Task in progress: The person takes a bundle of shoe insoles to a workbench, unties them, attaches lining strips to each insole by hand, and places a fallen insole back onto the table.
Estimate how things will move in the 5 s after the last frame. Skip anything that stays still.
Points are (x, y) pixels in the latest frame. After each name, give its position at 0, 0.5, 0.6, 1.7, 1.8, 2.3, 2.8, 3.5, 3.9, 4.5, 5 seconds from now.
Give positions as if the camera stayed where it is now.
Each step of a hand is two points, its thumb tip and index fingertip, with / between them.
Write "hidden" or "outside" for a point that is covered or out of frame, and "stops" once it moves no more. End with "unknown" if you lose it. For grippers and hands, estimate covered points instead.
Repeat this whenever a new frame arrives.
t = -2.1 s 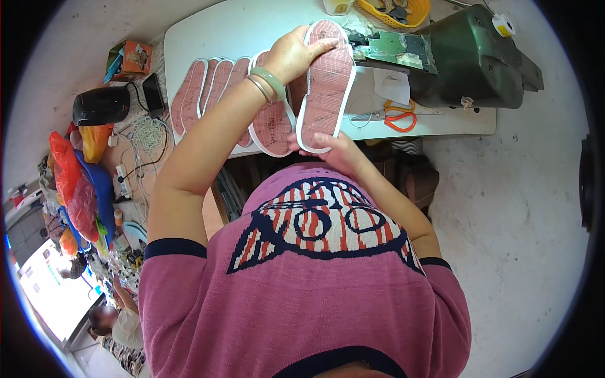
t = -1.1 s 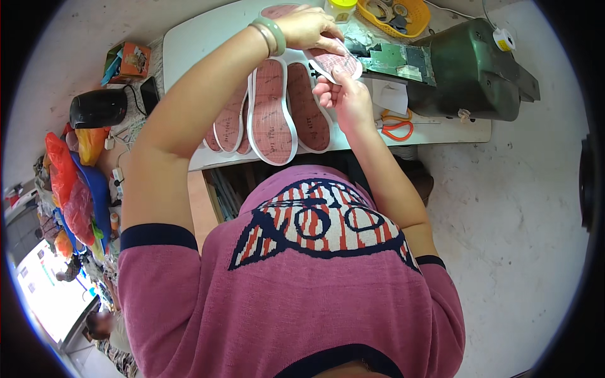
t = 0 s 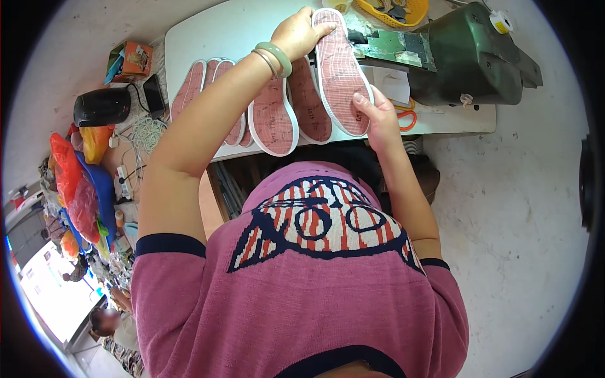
pink insole with white edging: (340, 74) (301, 60) (236, 80) (215, 113) stops
pink insole with white edging: (309, 104) (309, 104) (309, 104) (304, 75) (312, 66) (320, 45) (297, 51) (328, 92) (337, 75) (316, 44) (294, 51)
left hand: (332, 28)/(312, 15) (299, 12)/(287, 12) (252, 29)/(245, 25) (306, 72)/(313, 67) (310, 57)/(314, 54) (309, 26)/(312, 30) (324, 39)/(325, 34) (341, 46)/(323, 34) (332, 32)/(302, 27) (327, 25)/outside (323, 45)/(317, 42)
right hand: (356, 96)/(349, 86) (334, 87)/(327, 83) (315, 112)/(318, 93) (322, 83)/(327, 63) (330, 72)/(334, 51) (332, 90)/(318, 101) (335, 56)/(325, 72) (342, 106)/(335, 106) (355, 122)/(347, 130) (336, 73)/(322, 85) (337, 57)/(322, 73)

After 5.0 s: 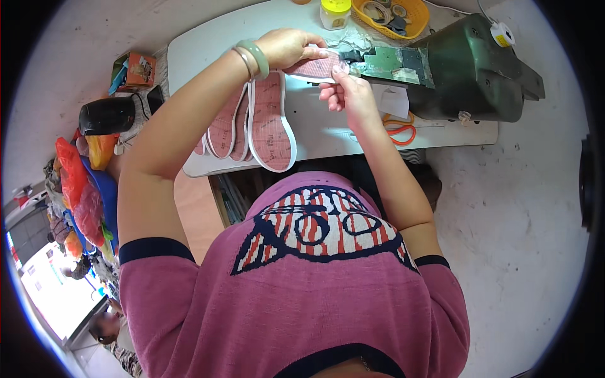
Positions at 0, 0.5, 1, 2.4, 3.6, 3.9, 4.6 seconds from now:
pink insole with white edging: (295, 64) (324, 117) (337, 87) (292, 62) (326, 108) (319, 81) (232, 129)
stack of pink insoles: (270, 118) (270, 118) (270, 118) (270, 118) (270, 118) (270, 118) (308, 116)
left hand: (324, 58)/(319, 55) (326, 66)/(311, 48) (327, 37)/(306, 36) (325, 60)/(324, 43) (336, 58)/(318, 43) (335, 24)/(322, 17) (301, 114)/(291, 107)
right hand: (337, 69)/(323, 85) (331, 113)/(326, 118) (350, 100)/(342, 90) (331, 82)/(317, 97) (343, 123)/(336, 113) (347, 84)/(340, 79) (318, 125)/(320, 108)

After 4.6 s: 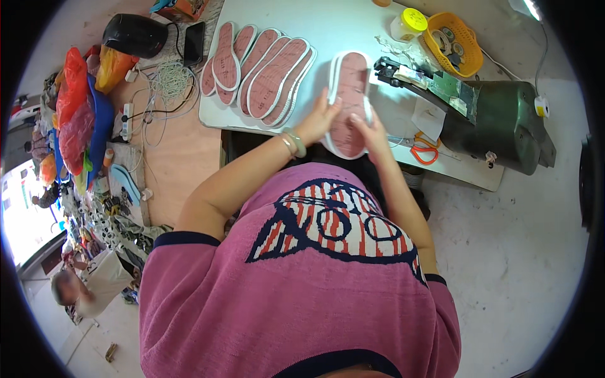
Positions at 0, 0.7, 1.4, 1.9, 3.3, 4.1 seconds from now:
stack of pink insoles: (348, 104) (361, 104) (373, 106) stops
pink insole with white edging: (225, 57) (235, 48) (291, 46) stops
pink insole with white edging: hidden hidden (365, 90) (375, 78) (354, 69) (387, 93)
left hand: (340, 100)/(329, 90) (247, 59)/(226, 41) (363, 104)/(368, 97) (378, 76)/(384, 74) (393, 61)/(389, 55) (389, 41)/(369, 34)
right hand: (352, 117)/(357, 102) (347, 134)/(362, 108) (365, 122)/(358, 101) (388, 97)/(403, 77) (407, 71)/(396, 81) (383, 143)/(367, 145)

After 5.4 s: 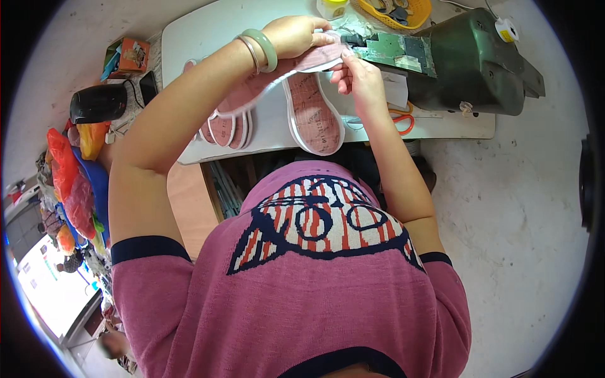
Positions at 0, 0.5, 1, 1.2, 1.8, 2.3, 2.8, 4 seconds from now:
pink insole with white edging: (285, 68) (332, 84) (319, 60) (286, 73) (265, 104) (260, 111) (253, 117) (212, 104)
pink insole with white edging: (312, 105) (312, 105) (312, 105) (312, 105) (312, 105) (312, 105) (312, 105) (297, 82)
left hand: (332, 41)/(329, 32) (331, 28)/(322, 21) (314, 3)/(317, 4) outside (290, 47)/(316, 52) (275, 89)/(306, 84) (224, 55)/(266, 54) (305, 104)/(312, 91)
right hand: (347, 55)/(333, 69) (342, 97)/(333, 87) (345, 71)/(334, 66) (337, 89)/(322, 81) (320, 126)/(312, 120) (310, 121)/(302, 114) (299, 136)/(296, 123) (316, 113)/(312, 81)

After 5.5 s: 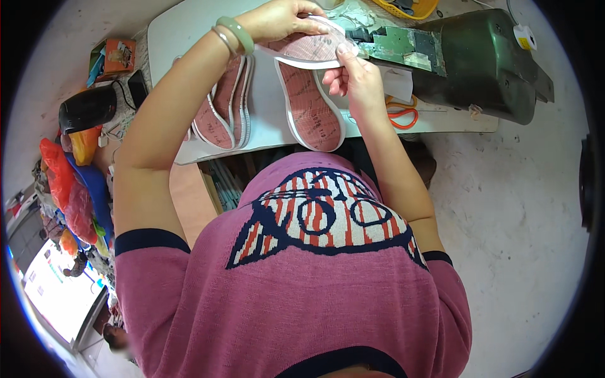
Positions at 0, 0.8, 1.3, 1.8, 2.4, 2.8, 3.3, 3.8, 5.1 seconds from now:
pink insole with white edging: (293, 45) (333, 85) (334, 61) (318, 37) (289, 43) (309, 92) (332, 61) (319, 51) (277, 82)
left hand: (331, 31)/(330, 29) (333, 39)/(310, 25) (307, 10)/(294, 15) (344, 28)/(333, 10) (327, 38)/(328, 23) (328, 44)/(320, 24) (333, 14)/(317, 5) outside (289, 82)/(301, 73)
right hand: (343, 49)/(328, 67) (333, 138)/(313, 130) (360, 106)/(346, 121) (339, 62)/(324, 73) (341, 45)/(326, 59) (329, 80)/(323, 76) (349, 80)/(339, 71) (342, 67)/(329, 62) (319, 97)/(318, 86)

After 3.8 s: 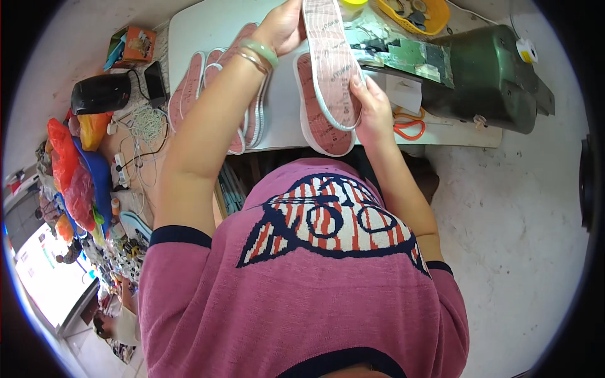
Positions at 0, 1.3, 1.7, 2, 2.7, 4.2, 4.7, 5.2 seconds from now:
pink insole with white edging: (332, 59) (289, 85) (295, 86) (295, 89) (302, 90) (302, 77) stops
left hand: outside/(333, 1) (302, 86)/(314, 79) (310, 96)/(318, 82) (307, 96)/(320, 89) (307, 81)/(324, 81) (253, 218)/(232, 215) (292, 266)/(272, 272) (287, 269)/(270, 276)
right hand: (355, 76)/(342, 70) (331, 103)/(331, 92) (330, 103)/(330, 98) (332, 105)/(332, 101) (334, 116)/(328, 106) (309, 164)/(303, 156) (332, 193)/(331, 194) (323, 165)/(323, 163)

